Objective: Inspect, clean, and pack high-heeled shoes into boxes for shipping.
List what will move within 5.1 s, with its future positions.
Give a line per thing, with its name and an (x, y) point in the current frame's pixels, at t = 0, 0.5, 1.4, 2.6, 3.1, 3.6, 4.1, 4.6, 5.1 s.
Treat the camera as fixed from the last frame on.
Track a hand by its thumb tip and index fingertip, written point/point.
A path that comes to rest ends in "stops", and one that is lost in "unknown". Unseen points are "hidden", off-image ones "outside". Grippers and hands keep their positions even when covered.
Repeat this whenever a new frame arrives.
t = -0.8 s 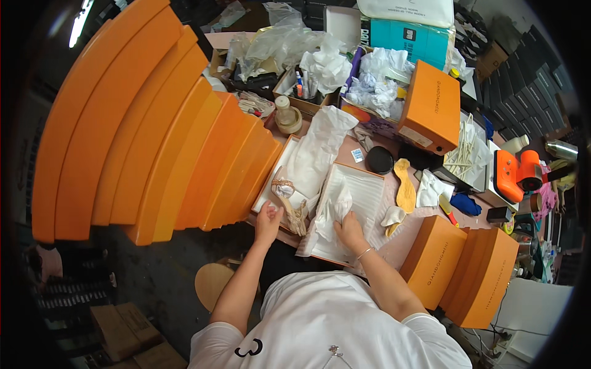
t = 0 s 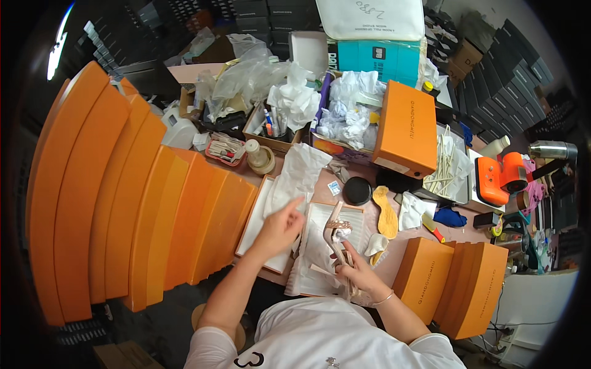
beige high-heeled sandal: (337, 242) (374, 241) (375, 288) hidden hidden hidden hidden hidden hidden
white shoe dust bag: (297, 180) (300, 184) (310, 220) (357, 253) (400, 270) (393, 266) (393, 266) (397, 265) (343, 278)
white ribbed foam sheet: (317, 235) (317, 235) (317, 235) (317, 235) (317, 235) (299, 251) (333, 257) (335, 251) (327, 239)
left hand: (304, 222)/(302, 199) (285, 212)/(279, 216) (320, 257)/(330, 235) (367, 331)/(384, 323) (313, 308)/(312, 307) (286, 288)/(285, 284) (297, 288)/(297, 275) (331, 269)/(327, 249) (325, 284)/(332, 266)
right hand: (337, 270)/(340, 240) (390, 265)/(359, 259) (395, 299)/(364, 302) (374, 279)/(366, 267) (398, 272)/(398, 255) (319, 265)/(325, 247) (357, 294)/(367, 272) (427, 269)/(427, 257) (314, 344)/(302, 336)

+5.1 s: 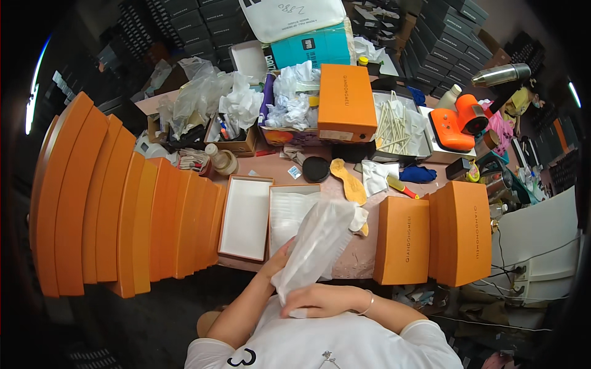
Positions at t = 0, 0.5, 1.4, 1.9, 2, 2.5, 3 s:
white shoe dust bag: (314, 244) (298, 219) (297, 217) (289, 219) (291, 213) hidden hidden
white ribbed foam sheet: (291, 212) (291, 212) (340, 238) (313, 219) (311, 218) (294, 225) hidden
orange shoebox base: (292, 221) (292, 221) (292, 221) (292, 221) (292, 221) (292, 221) (295, 237)
orange shoebox lid: (246, 218) (246, 218) (246, 218) (246, 218) (246, 218) (246, 213) (295, 231)
left hand: (298, 253)/(304, 239) (282, 208)/(270, 193) (311, 237)/(293, 214) (313, 229)/(298, 218) (292, 231)/(286, 219) (264, 241)/(261, 240) (275, 242)/(274, 233)
right hand: (297, 312)/(282, 306) (308, 248)/(316, 222) (359, 225)/(360, 228) (329, 237)/(338, 216) (305, 237)/(314, 209) (285, 248)/(287, 216) (313, 245)/(316, 243)

